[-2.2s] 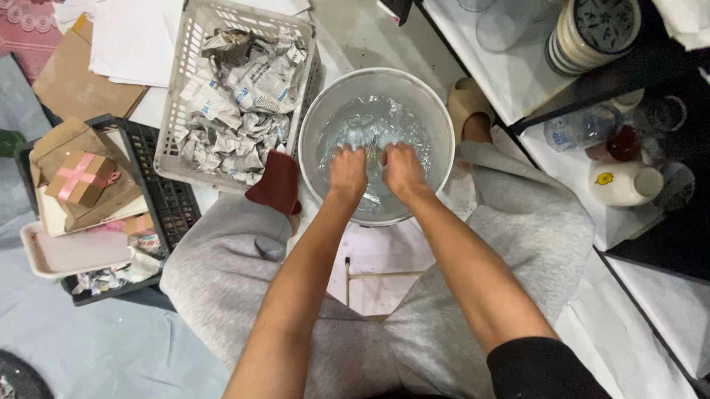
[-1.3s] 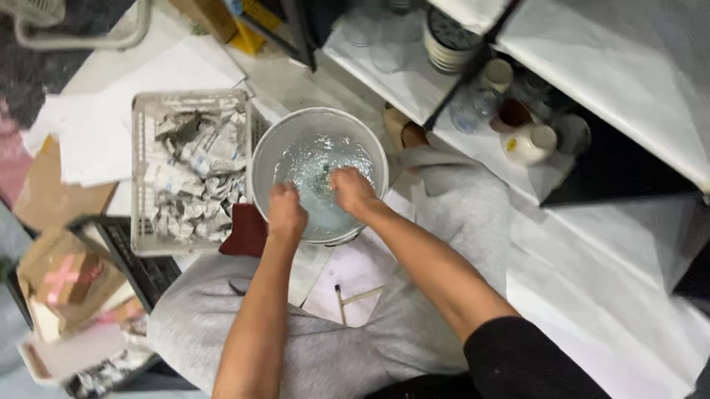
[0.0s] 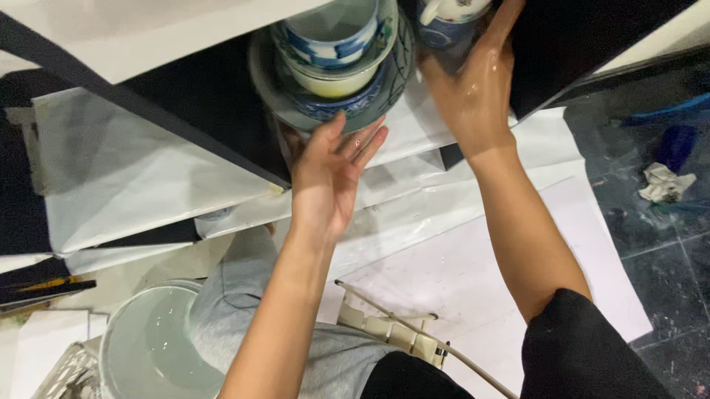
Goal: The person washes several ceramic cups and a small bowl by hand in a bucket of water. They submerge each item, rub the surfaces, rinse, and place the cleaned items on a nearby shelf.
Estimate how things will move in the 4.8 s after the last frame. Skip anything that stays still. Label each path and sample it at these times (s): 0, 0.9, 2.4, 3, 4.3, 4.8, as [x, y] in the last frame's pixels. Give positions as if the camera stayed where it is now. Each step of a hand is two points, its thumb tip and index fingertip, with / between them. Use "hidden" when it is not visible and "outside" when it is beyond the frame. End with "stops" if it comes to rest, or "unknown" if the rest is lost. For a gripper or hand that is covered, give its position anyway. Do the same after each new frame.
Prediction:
small blue and white patterned bowl: [330, 31] [348, 55] outside outside outside outside
stack of patterned ceramic plate and bowls: [331, 75] [342, 103] outside outside outside outside
white floral mug stacked in a blue cup: [453, 20] [451, 54] outside outside [211, 363] [224, 365]
left hand: [338, 120]/[348, 100] [336, 146]/[349, 141] outside outside outside/[231, 398] outside/[248, 382]
right hand: [423, 55]/outside [415, 80]/[475, 37] outside/[314, 385] outside [226, 342]/[226, 338] [251, 351]/[230, 338]

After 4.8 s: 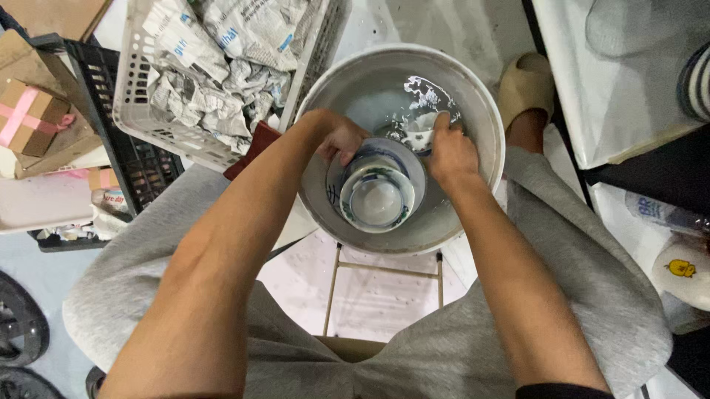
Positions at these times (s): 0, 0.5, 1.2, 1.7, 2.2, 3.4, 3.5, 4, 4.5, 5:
small blue and white patterned bowl: [376, 201] [370, 192] [367, 187] [370, 180] [371, 178] [354, 171] stops
stack of patterned ceramic plate and bowls: [376, 181] [373, 178] [377, 180] [384, 175] [380, 172] [378, 169] [380, 166] [381, 160] [384, 160] [385, 152]
left hand: [342, 160]/[377, 149] [344, 156]/[373, 149] [345, 155]/[367, 150] [353, 159]/[370, 153] [351, 158]/[364, 150] [368, 142]/[368, 127] [368, 139]/[366, 124] [371, 134]/[364, 116] [376, 135]/[364, 115] [379, 144]/[364, 122]
right hand: [429, 157]/[446, 125] [434, 155]/[436, 147] [428, 162]/[436, 151] [392, 142]/[390, 111] [398, 158]/[400, 130] [398, 154]/[408, 131] [401, 152]/[411, 128] [409, 150]/[426, 129] [405, 151]/[424, 132] [403, 139]/[423, 121]

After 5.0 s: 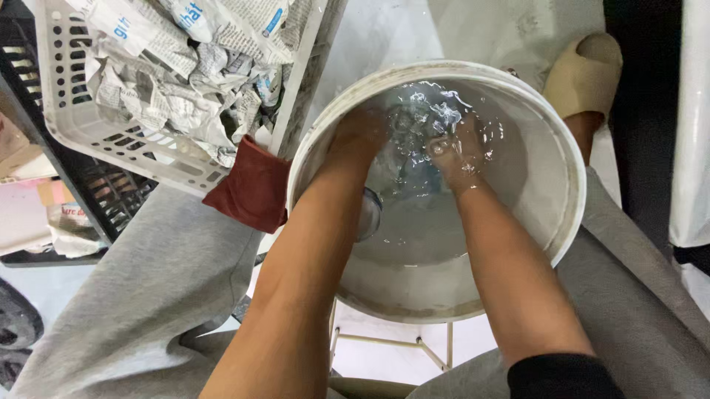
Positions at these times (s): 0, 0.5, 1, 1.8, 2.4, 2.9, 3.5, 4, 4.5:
small blue and white patterned bowl: [367, 214] [367, 214] [367, 232] [388, 215] [410, 203] [401, 206] [406, 202] [393, 208] [387, 218]
left hand: [392, 148]/[372, 116] [405, 181]/[383, 160] [398, 214]/[374, 183] [385, 152]/[379, 141] [409, 121]/[412, 131] [403, 115]/[394, 127] [411, 133]/[412, 143] [385, 148]/[383, 138] [391, 140]/[389, 140]
right hand: [421, 138]/[446, 115] [422, 136]/[448, 115] [417, 137]/[439, 103] [401, 211]/[389, 188] [434, 127]/[419, 144] [403, 162]/[402, 157] [399, 190]/[407, 171] [401, 200]/[403, 182] [387, 197]/[399, 167]

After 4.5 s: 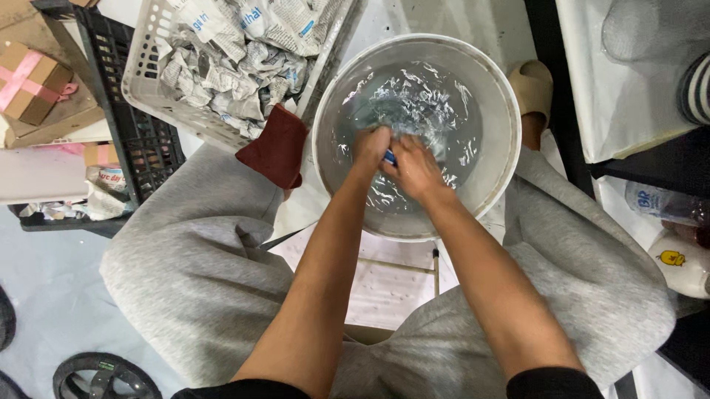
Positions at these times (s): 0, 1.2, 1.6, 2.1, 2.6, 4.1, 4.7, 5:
small blue and white patterned bowl: [389, 156] [408, 127] [392, 139] [395, 139] [395, 147] [393, 140] [412, 134] [399, 140]
left hand: [386, 131]/[383, 136] [398, 106]/[412, 111] [387, 103]/[400, 120] [406, 122]/[397, 132] [399, 120]/[393, 136] [394, 103]/[403, 126] [408, 109]/[417, 122] [376, 104]/[382, 121]
right hand: [384, 166]/[394, 142] [425, 107]/[422, 99] [386, 144]/[402, 119] [392, 152]/[402, 120] [388, 163]/[393, 148] [395, 126]/[403, 124] [433, 105]/[418, 119] [421, 109]/[405, 124]

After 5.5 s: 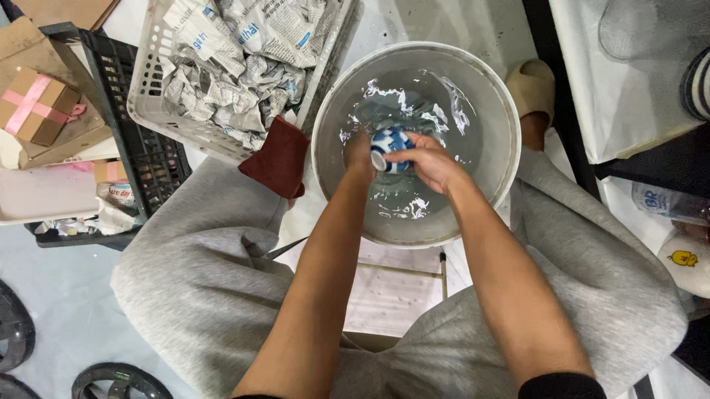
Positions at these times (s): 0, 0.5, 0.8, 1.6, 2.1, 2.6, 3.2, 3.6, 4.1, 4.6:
small blue and white patterned bowl: [390, 149] [402, 153] [411, 124] [414, 158] [421, 162] [437, 142] [418, 136] [424, 123] [417, 132] [418, 140]
left hand: [361, 126]/[372, 135] [400, 157]/[386, 150] [402, 136]/[406, 98] [400, 197]/[420, 142] [406, 190]/[424, 145] [384, 165]/[410, 100] [409, 151]/[396, 107] [397, 126]/[398, 90] [393, 107]/[380, 88] [390, 109]/[373, 88]
right hand: [389, 157]/[384, 144] [411, 177]/[406, 164] [409, 160]/[408, 123] [454, 166]/[450, 128] [405, 213]/[415, 106] [405, 181]/[446, 98] [401, 175]/[445, 80] [433, 136]/[434, 103] [419, 139]/[420, 132] [412, 154]/[433, 125]

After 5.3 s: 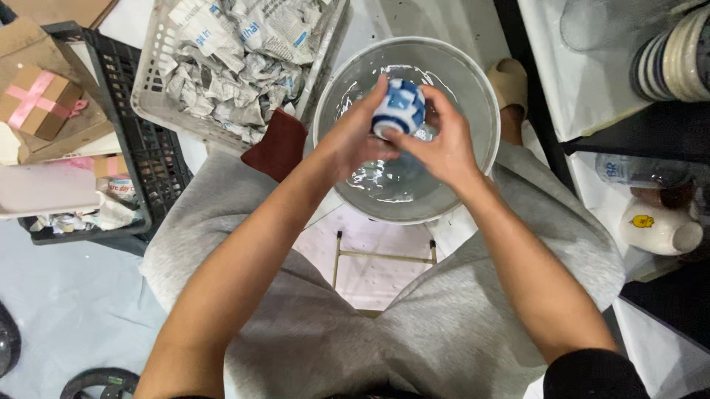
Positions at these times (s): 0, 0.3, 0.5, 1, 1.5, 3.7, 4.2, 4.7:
small blue and white patterned bowl: [397, 110] [399, 120] [397, 121] [416, 113] [398, 145] hidden hidden hidden
left hand: [382, 79]/[400, 104] [392, 97]/[395, 82] [389, 82]/[409, 100] [418, 115]/[409, 111] [411, 123]/[405, 124] [433, 161]/[445, 129] [424, 185]/[437, 155] [410, 176]/[419, 146]
right hand: [391, 134]/[408, 92] [381, 153]/[403, 99] [387, 153]/[412, 93] [426, 103]/[420, 106] [411, 114]/[397, 125] unknown

